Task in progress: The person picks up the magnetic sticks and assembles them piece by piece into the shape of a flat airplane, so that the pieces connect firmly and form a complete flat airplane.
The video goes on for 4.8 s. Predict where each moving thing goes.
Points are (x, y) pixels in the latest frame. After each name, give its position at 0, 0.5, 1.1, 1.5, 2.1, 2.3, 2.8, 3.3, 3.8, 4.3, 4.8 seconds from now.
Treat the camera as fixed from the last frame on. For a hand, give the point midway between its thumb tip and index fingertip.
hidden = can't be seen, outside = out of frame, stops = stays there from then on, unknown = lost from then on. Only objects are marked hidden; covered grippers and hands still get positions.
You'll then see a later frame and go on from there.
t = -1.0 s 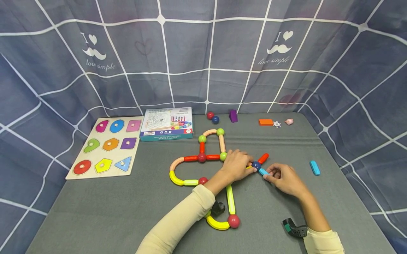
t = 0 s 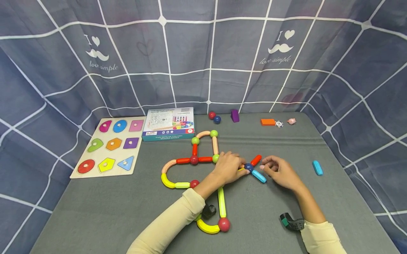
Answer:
dark blue magnetic ball: (218, 120) (218, 120) (218, 120) (218, 120) (218, 120) (218, 120) (219, 122) (220, 123) (223, 126) (247, 138) (260, 158)
right hand: (261, 167) (259, 159) (259, 176) (258, 178) (245, 138) (232, 124) (218, 123) (219, 125) (221, 128) (243, 140) (258, 159)

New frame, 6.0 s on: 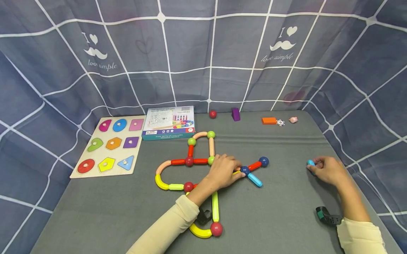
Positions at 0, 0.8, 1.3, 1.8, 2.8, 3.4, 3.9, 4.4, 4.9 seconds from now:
light blue magnetic stick: (312, 166) (269, 172) stops
red magnetic ball: (212, 114) (212, 114) (212, 114) (212, 114) (213, 115) (211, 118) (249, 148) (264, 178) (265, 182)
left hand: (243, 172) (243, 172) (243, 172) (243, 172) (213, 113) (213, 120) (253, 151) (267, 183) (268, 187)
right hand: (311, 166) (268, 171) (267, 161) (262, 162) stops

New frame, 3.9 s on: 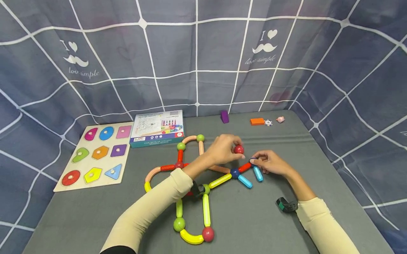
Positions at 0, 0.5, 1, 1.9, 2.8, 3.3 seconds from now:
red magnetic ball: (238, 150) (254, 178) (256, 182) (259, 186) stops
left hand: (242, 152) (258, 183) (258, 187) (249, 186) (247, 182) (201, 158)

